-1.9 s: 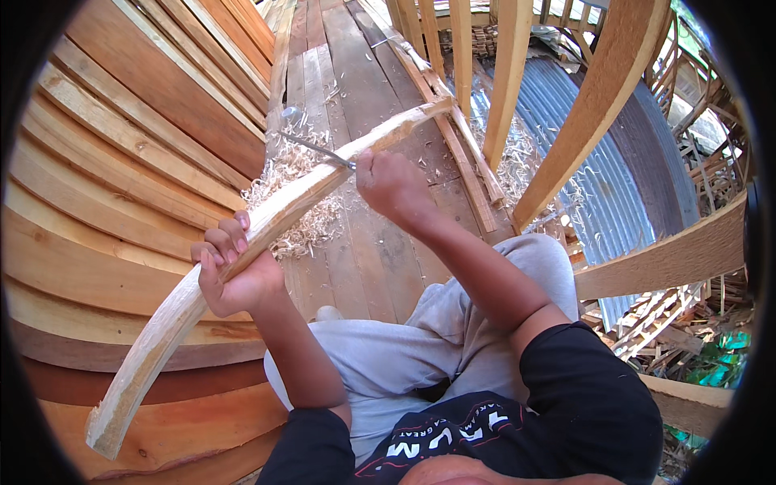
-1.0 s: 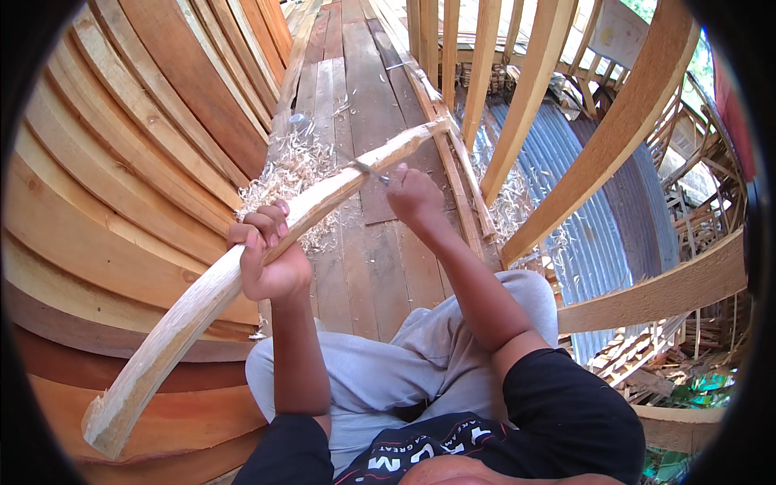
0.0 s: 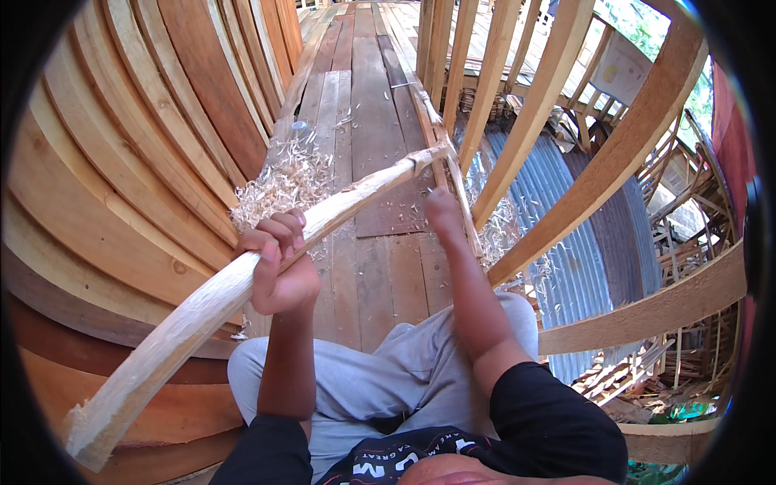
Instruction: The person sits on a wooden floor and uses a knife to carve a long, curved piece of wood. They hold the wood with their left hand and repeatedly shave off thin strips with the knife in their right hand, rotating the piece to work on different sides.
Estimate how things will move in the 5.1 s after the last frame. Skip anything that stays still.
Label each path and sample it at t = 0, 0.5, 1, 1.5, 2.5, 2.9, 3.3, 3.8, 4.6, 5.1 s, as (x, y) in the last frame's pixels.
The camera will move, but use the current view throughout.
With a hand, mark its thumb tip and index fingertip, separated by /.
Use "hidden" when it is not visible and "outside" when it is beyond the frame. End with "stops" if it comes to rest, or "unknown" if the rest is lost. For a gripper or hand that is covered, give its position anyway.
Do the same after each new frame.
long pale wooden stick: (309, 226) (280, 228) (248, 228) (225, 227) (251, 217) (251, 217) (251, 217) (251, 217) (251, 217) (229, 226)
carving knife: (418, 172) (371, 190) (348, 190) (350, 181) (350, 180) (353, 181) (351, 177) (373, 176) (438, 199) (440, 185)
left hand: (269, 252)/(268, 259) (240, 249)/(240, 254) (198, 233)/(207, 232) (199, 231)/(212, 208) (192, 362)/(176, 292) (181, 377)/(175, 322) (181, 393)/(182, 350) (365, 329)/(375, 316) (287, 249)/(289, 211) (248, 220)/(254, 190)
right hand: (431, 184)/(429, 202) (382, 183)/(385, 202) (368, 208)/(373, 178) (358, 208)/(373, 178) (371, 201)/(364, 174) (370, 202)/(365, 175) (367, 202)/(366, 175) (378, 194)/(384, 184) (443, 208)/(430, 228) (442, 200)/(428, 214)

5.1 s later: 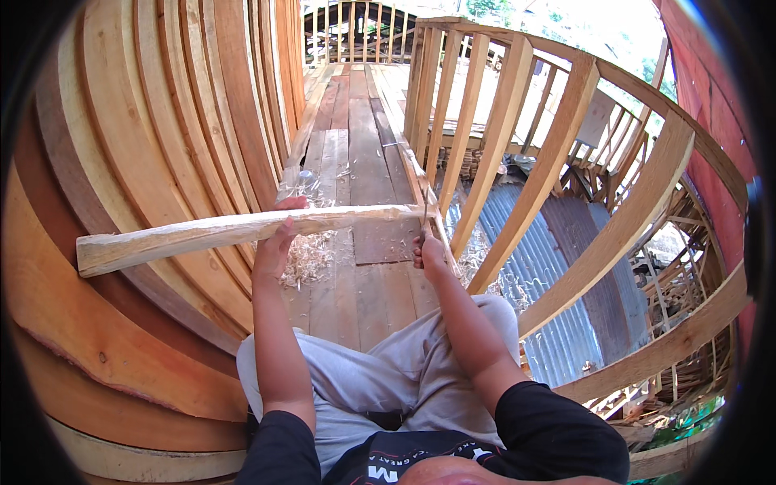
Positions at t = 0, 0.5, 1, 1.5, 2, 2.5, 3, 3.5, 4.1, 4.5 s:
long pale wooden stick: (273, 224) (283, 225) (310, 230) (317, 230) (319, 229) (329, 240) (324, 240) (319, 243) (292, 242) (289, 247)
carving knife: (424, 218) (401, 222) (387, 218) (359, 220) (372, 217) (395, 210) (388, 204) (385, 204) (383, 212) (375, 219)
left hand: (291, 219)/(296, 201) (287, 210)/(289, 206) (284, 217)/(284, 215) (289, 215)/(286, 223) (297, 220)/(294, 218) (298, 225)/(292, 226) (308, 235)/(297, 233) (310, 234)/(298, 233) (310, 227)/(305, 202) (333, 276)/(335, 262)
right hand: (427, 230)/(415, 241) (413, 233)/(413, 238) (395, 231)/(399, 231) (384, 218)/(389, 245) (389, 215)/(391, 240) (401, 209)/(400, 233) (395, 210)/(395, 232) (394, 212)/(393, 228) (389, 222)/(391, 233) (377, 229)/(385, 222)

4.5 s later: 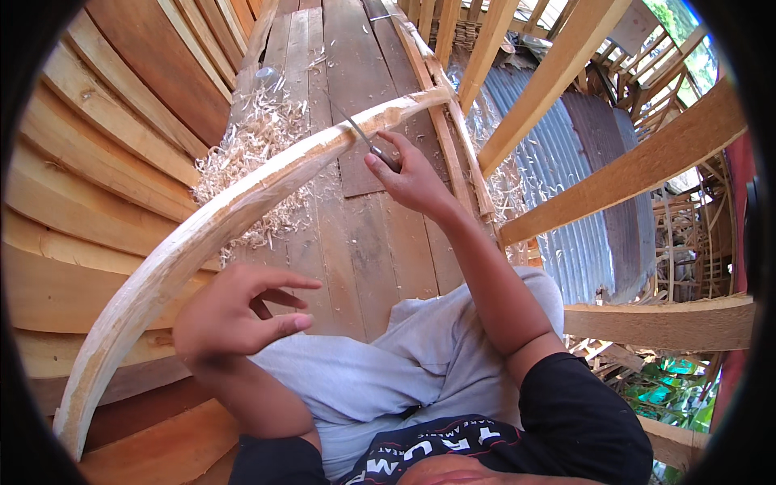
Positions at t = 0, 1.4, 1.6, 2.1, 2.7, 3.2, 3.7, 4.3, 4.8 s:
long pale wooden stick: (251, 196) (251, 196) (251, 196) (251, 196) (252, 195) (253, 194) (256, 186) (277, 195) (277, 208)
carving knife: (365, 139) (368, 139) (365, 135) (366, 128) (369, 127) (377, 126) (378, 117) (377, 132) (376, 139)
left hand: (298, 318)/(298, 271) (80, 418)/(36, 301) (331, 342)/(332, 273) (188, 342)/(178, 188) (177, 249)/(189, 250) (195, 278)/(189, 262) (203, 264)/(191, 248) (253, 309)/(228, 275) (257, 342)/(228, 302)
right hand: (369, 160)/(382, 140) (371, 162)/(375, 155) (375, 159)/(380, 154) (375, 151)/(380, 150) (378, 150)/(380, 167) (385, 141)/(384, 170) (387, 135)/(387, 168) (414, 132)/(410, 165) (406, 139)/(404, 166)

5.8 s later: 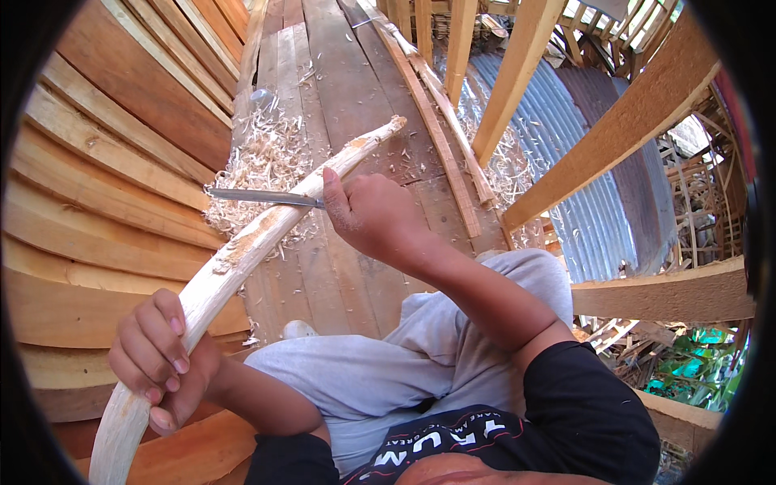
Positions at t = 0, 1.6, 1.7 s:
long pale wooden stick: (221, 276) (212, 244) (211, 245)
carving knife: (281, 198) (306, 172) (305, 170)
left hand: (164, 419)/(155, 394) (129, 304)/(158, 279) (131, 295)/(161, 275)
right hand: (331, 172)/(356, 216) (352, 159)/(374, 196) (354, 158)/(375, 196)

